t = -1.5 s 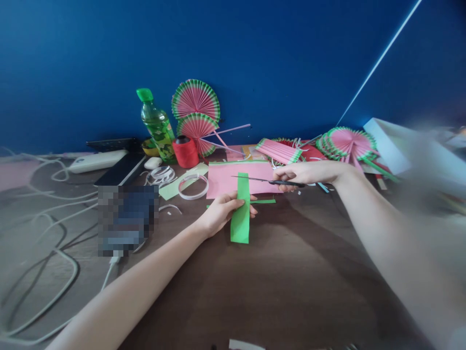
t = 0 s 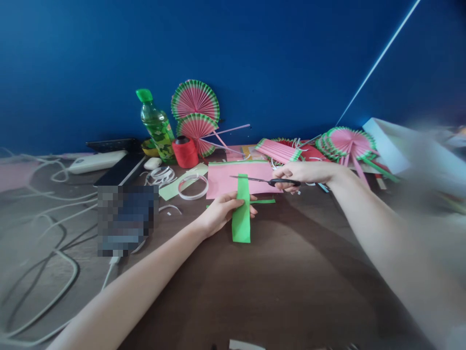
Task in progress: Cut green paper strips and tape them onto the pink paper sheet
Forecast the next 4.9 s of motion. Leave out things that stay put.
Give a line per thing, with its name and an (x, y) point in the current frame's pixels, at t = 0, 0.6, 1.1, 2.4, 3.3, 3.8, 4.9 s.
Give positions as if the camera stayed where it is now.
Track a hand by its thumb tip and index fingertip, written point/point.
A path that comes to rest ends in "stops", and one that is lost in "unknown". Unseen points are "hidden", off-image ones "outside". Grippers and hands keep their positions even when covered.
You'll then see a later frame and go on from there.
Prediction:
wide green paper strip: (242, 210) (239, 209) (211, 167) (280, 156) (282, 160) stops
black-handled scissors: (269, 181) (268, 183) (283, 163) (277, 176) stops
white tape roll: (193, 187) (193, 187) hidden (197, 182) (238, 173) (236, 177) (234, 172)
left hand: (246, 201)/(255, 197) (242, 198)/(249, 198) (211, 164)/(212, 164) (204, 192)/(200, 188) (236, 183)/(235, 178) (236, 185)/(240, 190) (226, 178)/(232, 182)
right hand: (273, 190)/(284, 189) (271, 187)/(281, 191) (284, 169)/(289, 166) (288, 156)/(285, 162) (249, 172)/(240, 156) (248, 178)/(237, 160) (280, 153)/(279, 148)

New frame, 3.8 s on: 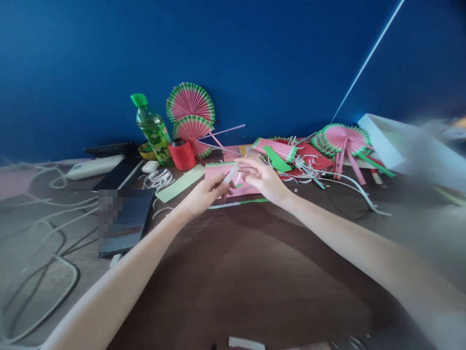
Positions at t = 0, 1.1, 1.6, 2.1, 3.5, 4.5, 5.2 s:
white tape roll: (231, 177) (229, 173) (231, 176) (230, 186) (227, 186) (227, 185) (225, 189)
left hand: (232, 185)/(236, 190) (222, 179)/(228, 183) (223, 181)/(228, 183) (228, 187)/(227, 197) (232, 187)/(231, 199) (222, 188)/(237, 189) (226, 190)/(240, 190)
right hand: (244, 178)/(232, 160) (276, 152)/(274, 147) (259, 157)/(256, 164) (242, 174)/(243, 177) (235, 183)/(237, 182) (243, 169)/(247, 169) (249, 157)/(254, 161)

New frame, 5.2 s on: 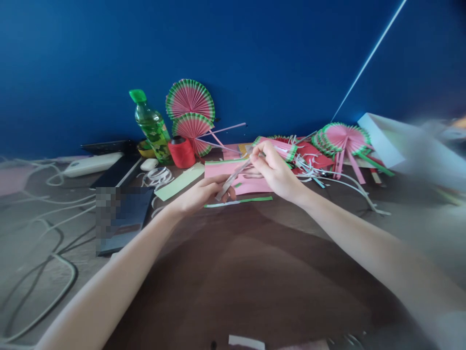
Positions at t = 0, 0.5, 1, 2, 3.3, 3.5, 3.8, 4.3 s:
white tape roll: (225, 188) (226, 185) (227, 180) (190, 183) stops
thin green paper strip: (238, 201) (238, 201) (238, 201) (239, 202) (218, 210) stops
small green paper scrap: (237, 185) (237, 185) (237, 185) (237, 185) (252, 202) (254, 203) (256, 205) hidden
piece of white tape: (244, 166) (247, 162) (245, 161) (247, 181) hidden hidden hidden hidden
left hand: (226, 188)/(240, 189) (227, 185)/(240, 186) (227, 180)/(230, 188) (229, 195)/(229, 193) (230, 226)/(234, 206) (230, 227)/(233, 209) stops
right hand: (249, 155)/(254, 159) (251, 150)/(258, 154) (251, 160)/(255, 164) (247, 187)/(238, 183) (259, 201)/(257, 202) (255, 203)/(256, 203) (256, 202)/(259, 203) (249, 201)/(248, 203)

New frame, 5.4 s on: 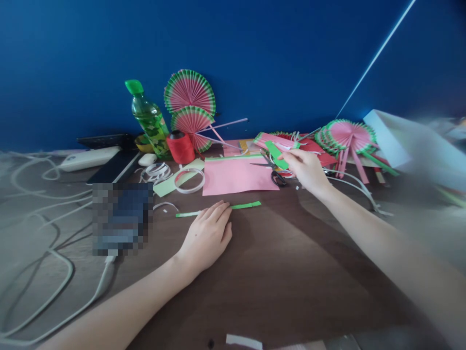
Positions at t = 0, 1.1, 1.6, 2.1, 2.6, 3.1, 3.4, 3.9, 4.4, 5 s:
piece of white tape: (282, 148) (246, 189) (244, 197) (244, 202) stops
left hand: (229, 223)/(233, 210) (233, 191)/(227, 200) (234, 196)/(224, 205) (235, 202)/(224, 208) (236, 203)/(225, 209) (236, 204)/(225, 210) (234, 206)/(224, 211) (234, 206)/(224, 211) (233, 205)/(225, 211) (233, 202)/(224, 210)
right hand: (282, 154)/(278, 162) (255, 182)/(260, 180) (255, 193)/(256, 195) (255, 199)/(258, 202) (256, 200)/(258, 203) stops

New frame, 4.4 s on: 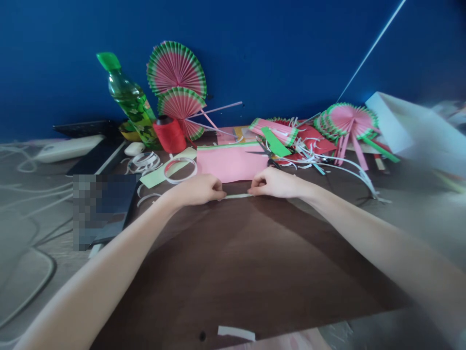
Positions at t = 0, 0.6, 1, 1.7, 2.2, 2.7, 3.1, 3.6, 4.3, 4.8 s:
thin green paper strip: (216, 199) (215, 198) (216, 199) (217, 199) (217, 200) (217, 200) (217, 200) (218, 197) (220, 190) (221, 188)
piece of white tape: (237, 195) (237, 194) (237, 195) (238, 196) (237, 196) (237, 196) (239, 194) (239, 193) (241, 187) (242, 185)
left hand: (226, 196)/(217, 202) (226, 192)/(216, 201) (227, 194)/(216, 201) (228, 196)/(218, 202) (227, 196)/(219, 201) (227, 196)/(218, 201) (226, 196)/(218, 202) (228, 193)/(218, 200) (229, 190)/(220, 193) (231, 190)/(217, 190)
right hand: (248, 193)/(253, 196) (248, 191)/(253, 195) (248, 191)/(254, 195) (249, 191)/(255, 195) (249, 191)/(255, 195) (248, 191)/(258, 193) (252, 184)/(255, 186) (251, 193)/(257, 190) (254, 187)/(265, 181) (256, 185)/(267, 178)

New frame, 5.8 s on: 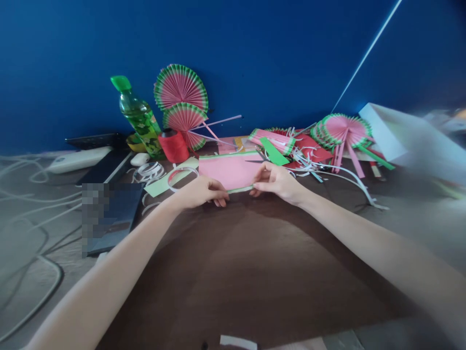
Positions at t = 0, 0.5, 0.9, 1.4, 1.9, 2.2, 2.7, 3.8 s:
thin green paper strip: (221, 193) (221, 195) (220, 195) (222, 194) (224, 197) (235, 200) (233, 206) (236, 213)
piece of white tape: (241, 190) (240, 192) (242, 188) (244, 185) (239, 176) (247, 174) (240, 186) (244, 191)
left hand: (230, 196)/(228, 201) (232, 197)/(231, 203) (230, 197)/(231, 201) (232, 196)/(234, 199) (237, 192)/(239, 188) (242, 196)/(244, 183) (240, 200)/(241, 171) (243, 199)/(240, 173)
right hand: (252, 187)/(258, 179) (247, 190)/(250, 184) (251, 181)/(253, 179) (255, 174)/(257, 176) (260, 178)/(256, 179) (250, 191)/(243, 191) (249, 194)/(244, 198) (255, 181)/(253, 185)

